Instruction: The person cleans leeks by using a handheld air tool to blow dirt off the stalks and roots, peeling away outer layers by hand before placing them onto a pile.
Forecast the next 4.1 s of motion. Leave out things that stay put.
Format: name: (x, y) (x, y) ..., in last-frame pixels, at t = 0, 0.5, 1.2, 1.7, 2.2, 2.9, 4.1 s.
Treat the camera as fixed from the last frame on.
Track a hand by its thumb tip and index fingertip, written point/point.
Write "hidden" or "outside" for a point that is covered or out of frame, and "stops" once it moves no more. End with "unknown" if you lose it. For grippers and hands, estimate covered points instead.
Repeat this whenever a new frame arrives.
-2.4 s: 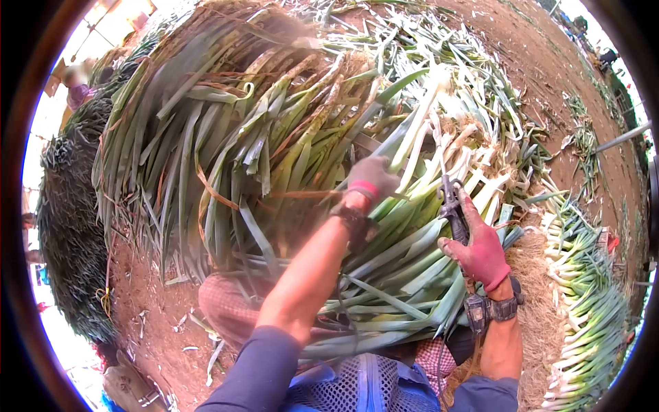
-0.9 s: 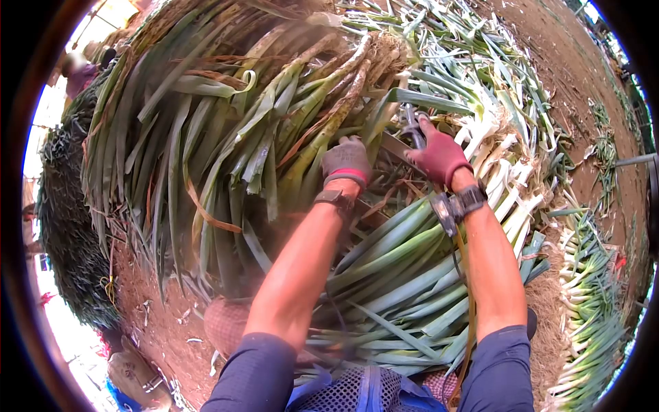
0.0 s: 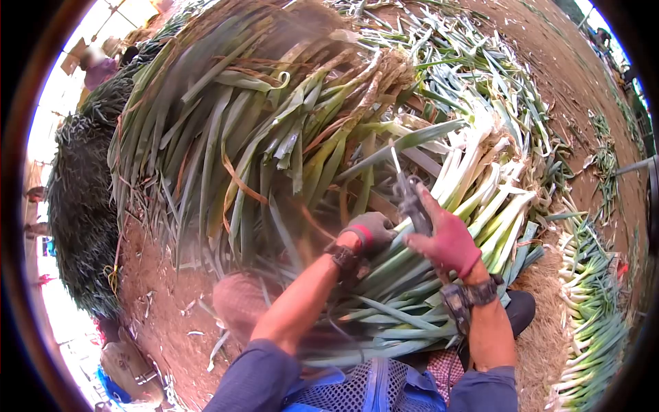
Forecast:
air blow gun: (411, 201) (363, 189) (387, 136) (397, 219) (405, 191) (427, 207) (372, 183)
leek: (340, 144) (322, 152) (337, 140) (349, 180) (350, 185) (388, 202) hidden
left hand: (396, 233)/(390, 228) (328, 165)/(324, 160) (332, 150)/(328, 141) (341, 187)/(334, 176) (342, 196)/(336, 176) (391, 211)/(379, 204) (311, 98)/(298, 97)
right hand: (408, 236)/(422, 182) (363, 221)/(375, 170) (383, 158)/(396, 119) (399, 259)/(406, 201) (401, 221)/(416, 174) (424, 242)/(438, 187) (373, 223)/(384, 165)

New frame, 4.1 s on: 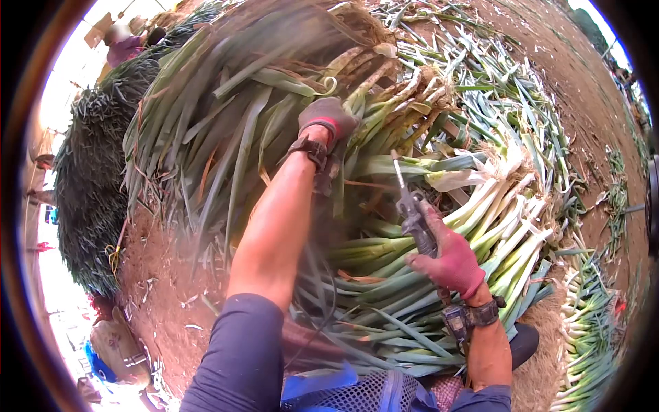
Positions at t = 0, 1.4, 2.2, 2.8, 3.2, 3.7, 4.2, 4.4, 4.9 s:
air blow gun: (414, 216) (405, 187) (458, 269) (541, 267) (471, 272) (431, 244) (409, 201) (404, 165) (408, 150)
leek: (345, 108) (371, 158) (424, 210) (558, 97) hidden hidden hidden hidden hidden
leek: hidden hidden hidden hidden (350, 125) (369, 199) (369, 186) (372, 166) (380, 165)
leek: hidden hidden hidden hidden hidden (364, 194) (355, 163) stops
left hand: (356, 115)/(340, 110) (368, 180)/(358, 168) (411, 224)/(410, 216) (546, 107)/(546, 87) (343, 141)/(332, 129) (379, 237)/(372, 224) (382, 206)/(371, 200) (381, 179)/(369, 168) (385, 180)/(368, 168)
right hand: (411, 257)/(426, 199) (402, 217)/(411, 166) (452, 304)/(471, 249) (513, 317)/(553, 249) (459, 316)/(483, 252) (424, 284)/(440, 226) (406, 235)/(418, 186) (403, 194)/(418, 151) (406, 177)/(419, 139)

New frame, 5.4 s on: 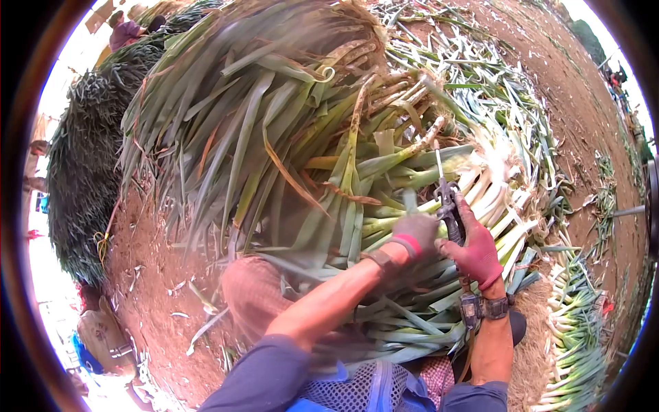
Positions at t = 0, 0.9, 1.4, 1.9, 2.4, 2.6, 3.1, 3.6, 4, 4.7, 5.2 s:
air blow gun: (449, 206) (374, 160) (375, 162) (447, 222) (416, 218) (412, 206) (428, 163) (435, 180) (423, 209) (392, 173) (379, 113)
leek: (349, 160) (346, 169) (351, 164) (416, 229) (408, 244) hidden hidden hidden hidden hidden hidden
leek: (379, 165) (379, 165) (379, 165) (379, 165) (379, 165) (379, 165) (386, 154) (387, 167) (404, 205) hidden hidden
leek: hidden hidden hidden hidden hidden hidden hidden hidden (335, 116) (335, 116) (341, 102)
left hand: (438, 242)/(426, 232) (349, 179)/(338, 172) (355, 175)/(344, 171) (414, 244)/(404, 234) (398, 242)/(393, 237) (372, 202)/(368, 198) (377, 173)/(377, 161) (374, 180)/(374, 173) (389, 220)/(392, 200) (346, 152)/(347, 148) (339, 112)/(338, 102)
right hand: (441, 242)/(460, 193) (374, 187)/(382, 144) (378, 191)/(386, 145) (441, 257)/(459, 202) (414, 251)/(428, 203) (404, 235)/(423, 196) (420, 178)/(438, 153) (427, 200)/(446, 170) (419, 241)/(433, 194) (384, 206)/(400, 158) (368, 125)/(389, 101)

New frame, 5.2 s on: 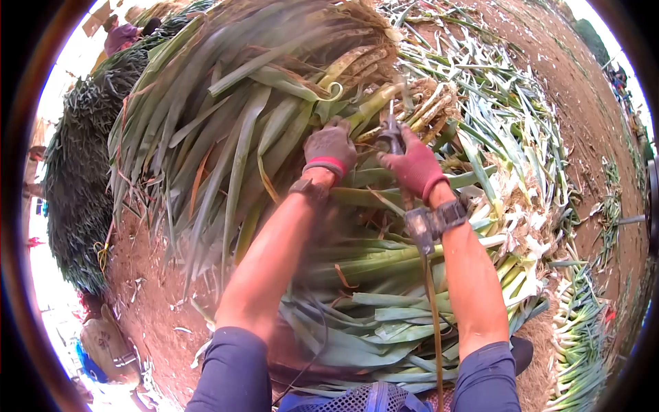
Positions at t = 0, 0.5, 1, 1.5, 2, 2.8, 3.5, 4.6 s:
air blow gun: (394, 138) (407, 142) (423, 190) (454, 239) (490, 239) (406, 234) (383, 157) (495, 240)
leek: (350, 124) (361, 123) (365, 165) (399, 206) (452, 297) hidden hidden hidden
leek: hidden hidden hidden hidden hidden (332, 143) (346, 175) (458, 273)
left hand: (348, 136)/(346, 123) (356, 135)/(348, 124) (364, 174)/(349, 167) (402, 222)/(385, 207) (471, 297)/(464, 291) (317, 162)/(314, 146) (351, 184)/(326, 176) (472, 300)/(467, 282)
right hand: (382, 153)/(405, 122) (397, 163)/(416, 133) (409, 209)/(434, 167) (441, 279)/(467, 218) (480, 272)/(500, 217) (399, 276)/(415, 212) (381, 185)/(394, 139) (480, 275)/(509, 215)

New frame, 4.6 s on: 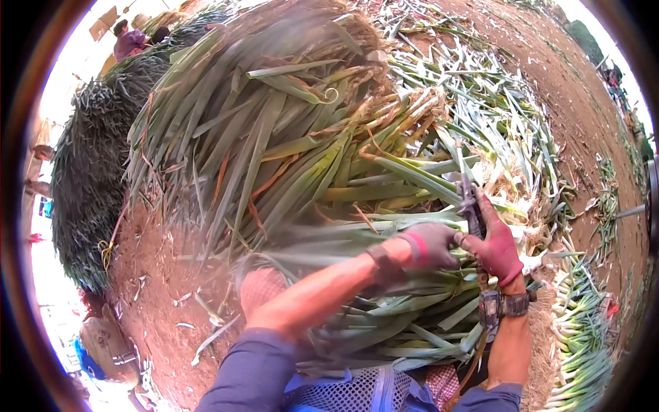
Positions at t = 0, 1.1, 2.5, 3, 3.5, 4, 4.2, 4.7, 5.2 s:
air blow gun: (471, 204) (372, 132) (440, 186) (417, 176) (428, 135) (429, 186) (425, 192) (416, 154) (423, 144)
leek: (338, 152) (337, 137) (428, 221) (424, 226) hidden hidden hidden hidden hidden
leek: hidden hidden hidden (369, 144) (385, 138) (386, 144) stops
left hand: (457, 261)/(452, 249) (341, 144)/(330, 137) (424, 227)/(427, 215) (366, 155)/(360, 149) (381, 147)/(374, 135) (374, 150)/(374, 145) (375, 156)/(372, 148) stops
right hand: (460, 234)/(481, 183) (367, 148)/(381, 118) (432, 212)/(450, 168) (409, 196)/(430, 162) (421, 148)/(438, 128) (424, 213)/(437, 173) (421, 217)/(438, 178) (412, 171)/(426, 140) (417, 159)/(431, 131)

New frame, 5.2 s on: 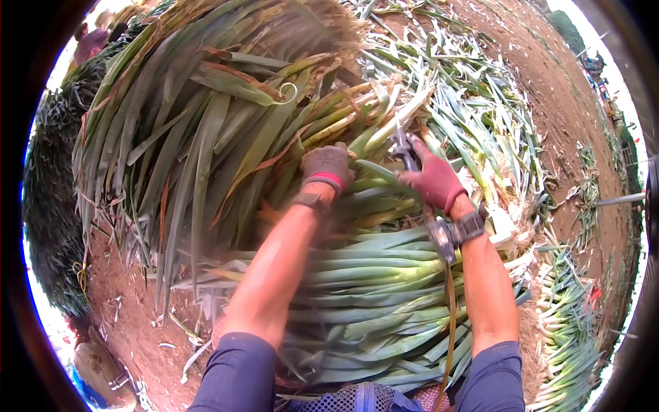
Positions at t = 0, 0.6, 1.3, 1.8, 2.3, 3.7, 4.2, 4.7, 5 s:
air blow gun: (407, 151) (437, 268) (412, 228) (420, 171) (428, 234) (372, 153) (366, 179) (374, 177) (338, 274)
leek: (360, 152) (382, 226) hidden hidden hidden hidden hidden hidden hidden
leek: hidden hidden (363, 195) (368, 188) (376, 201) (386, 198) stops
leek: hidden hidden hidden hidden (324, 151) (301, 160) (304, 162) (303, 171) (299, 185)
left hand: (347, 167)/(341, 151) (370, 238)/(362, 222) (378, 216)/(374, 206) (366, 200)/(357, 185) (371, 209)/(362, 198) (293, 187)/(290, 166) (291, 187)/(287, 165) (296, 195)/(290, 174) (291, 209)/(290, 192)
right hand: (400, 172)/(416, 134) (433, 311)/(449, 246) (407, 259)/(422, 211) (413, 190)/(431, 157) (424, 267)/(439, 210) (364, 172)/(388, 136) (352, 209)/(378, 172) (364, 198)/(388, 158) (339, 313)/(351, 246)

